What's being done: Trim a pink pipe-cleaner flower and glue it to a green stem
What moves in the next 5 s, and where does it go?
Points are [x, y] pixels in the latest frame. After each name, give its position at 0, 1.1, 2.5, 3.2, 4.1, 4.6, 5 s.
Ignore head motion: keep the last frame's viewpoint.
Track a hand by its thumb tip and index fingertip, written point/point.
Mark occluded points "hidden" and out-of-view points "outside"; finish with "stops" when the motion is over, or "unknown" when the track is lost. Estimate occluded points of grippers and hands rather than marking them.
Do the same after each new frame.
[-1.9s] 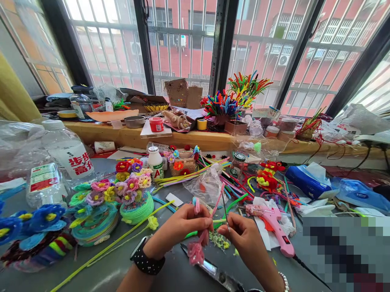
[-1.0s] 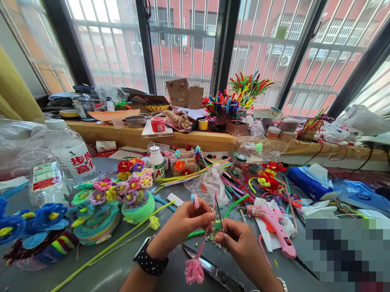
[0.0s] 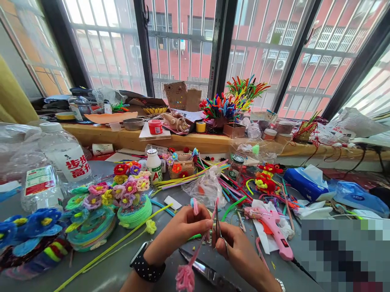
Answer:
pink pipe-cleaner flower: [188, 272] [187, 269] [185, 274] [185, 271] [194, 254] [198, 256] [200, 264]
small metal scissors: [218, 227] [220, 225] [221, 225] [220, 226] [224, 218] [218, 224] [220, 227]
left hand: [216, 224]/[209, 228] [215, 219]/[208, 225] [219, 227]/[210, 231] [217, 221]/[209, 228] [214, 215]/[215, 215] [217, 221]/[212, 226] [221, 227]/[215, 233]
right hand: [216, 241]/[216, 249] [212, 232]/[228, 245] [217, 238]/[224, 245] [222, 240]/[218, 247] [220, 225]/[224, 241] [221, 241]/[209, 246] [222, 238]/[211, 249]

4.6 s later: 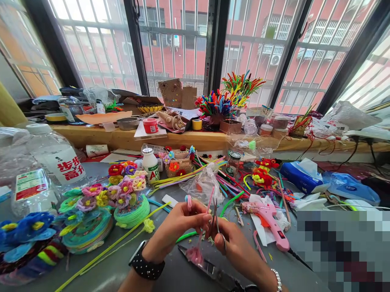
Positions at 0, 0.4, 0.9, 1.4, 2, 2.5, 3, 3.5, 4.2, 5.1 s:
pink pipe-cleaner flower: [196, 252] [198, 260] [200, 262] [198, 261] [200, 257] [198, 260] [198, 264] [198, 263] [201, 264] [188, 263]
small metal scissors: [214, 221] [217, 223] [215, 221] [217, 220] [217, 220] [218, 220] [218, 220] [217, 219] [221, 218] [223, 214]
left hand: [214, 217]/[209, 222] [218, 223]/[213, 229] [216, 219]/[209, 226] [218, 223]/[211, 228] [216, 218]/[209, 225] [217, 221]/[209, 225] [218, 225]/[212, 230] [218, 224]/[211, 230] [215, 221]/[211, 229] [212, 218]/[213, 225]
right hand: [217, 237]/[207, 242] [218, 234]/[208, 245] [210, 229]/[220, 242] [218, 233]/[207, 244] [218, 227]/[211, 240] [212, 226]/[214, 239] [217, 231]/[210, 245] [216, 229]/[213, 244] [224, 227]/[212, 239] [217, 221]/[221, 234]

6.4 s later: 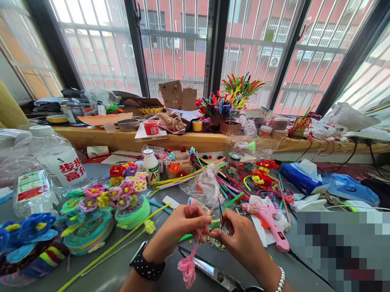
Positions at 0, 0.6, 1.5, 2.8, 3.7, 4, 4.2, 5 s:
pink pipe-cleaner flower: [189, 264] [186, 267] [188, 264] [199, 234] [205, 249] [205, 246] [204, 244] [205, 243]
left hand: [213, 218]/[207, 226] [213, 221]/[204, 229] [212, 220]/[205, 227] [211, 214]/[206, 225] [218, 230]/[211, 235] [217, 226]/[209, 232] [216, 226]/[209, 231] [216, 224]/[208, 229]

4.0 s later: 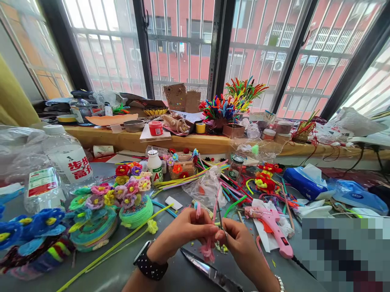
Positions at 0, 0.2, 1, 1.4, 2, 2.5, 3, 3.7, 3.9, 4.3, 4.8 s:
left hand: [220, 228]/[212, 233] [220, 227]/[212, 233] [219, 226]/[211, 230] [221, 231]/[212, 235] [219, 226]/[210, 230] [219, 228]/[211, 231] [218, 228]/[210, 232] [219, 231]/[212, 233] [219, 232]/[212, 234] [221, 237]/[214, 239] [219, 229]/[209, 230]
right hand: [217, 232]/[225, 244] [221, 229]/[219, 244] [217, 229]/[222, 245] [220, 240]/[211, 248] [223, 236]/[211, 243] [215, 237]/[224, 247] [221, 238]/[211, 243] [217, 231]/[224, 242] [219, 235]/[223, 248] [220, 241]/[218, 253] [224, 225]/[221, 241]

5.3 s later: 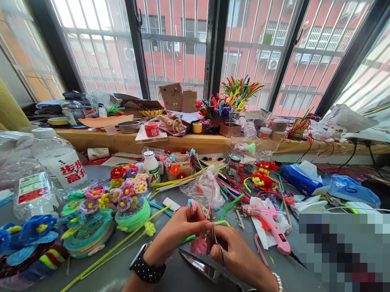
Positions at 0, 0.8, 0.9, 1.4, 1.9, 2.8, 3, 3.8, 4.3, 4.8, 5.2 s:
pink pipe-cleaner flower: [199, 244] [199, 243] [200, 248] [205, 203] [208, 206] [205, 205] [202, 228] [205, 241] [206, 244] [206, 239] [207, 244]
small metal scissors: [213, 230] [210, 230] [211, 225] [215, 220] [213, 223] [216, 221] [219, 218] [217, 226] [216, 223] [220, 223] [220, 223]
left hand: [216, 227]/[203, 227] [217, 225]/[204, 231] [218, 229]/[205, 233] [200, 210]/[197, 214] [199, 212]/[196, 214] [200, 210]/[199, 215] [210, 211]/[206, 217] [217, 222]/[208, 229] [220, 225]/[211, 232] [218, 219]/[211, 227] [220, 224]/[212, 229]
right hand: [214, 250]/[209, 255] [212, 247]/[218, 252] [212, 248]/[216, 254] [210, 229]/[216, 248] [207, 234]/[216, 253] [211, 230]/[216, 250] [215, 227]/[216, 243] [211, 235]/[219, 249] [214, 239]/[218, 249] [216, 238]/[222, 248] [213, 241]/[226, 248]

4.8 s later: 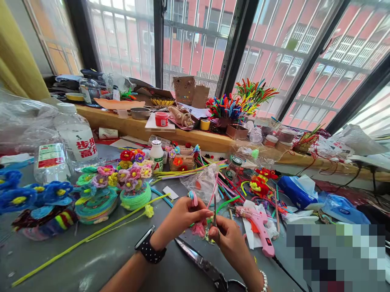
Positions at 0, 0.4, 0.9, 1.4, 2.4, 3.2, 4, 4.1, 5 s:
left hand: [213, 213]/[206, 219] [215, 217]/[206, 221] [214, 214]/[205, 219] [216, 218]/[206, 221] [212, 206]/[213, 223] [214, 208]/[207, 219] [213, 208]/[208, 217] [213, 207]/[208, 215] [212, 210]/[204, 212]
right hand: [209, 229]/[212, 239] [207, 231]/[216, 239] [211, 228]/[217, 237] [205, 228]/[212, 236] [212, 234]/[211, 241] [212, 231]/[209, 241] [210, 230]/[206, 240] [209, 229]/[208, 239] [201, 223]/[215, 236]

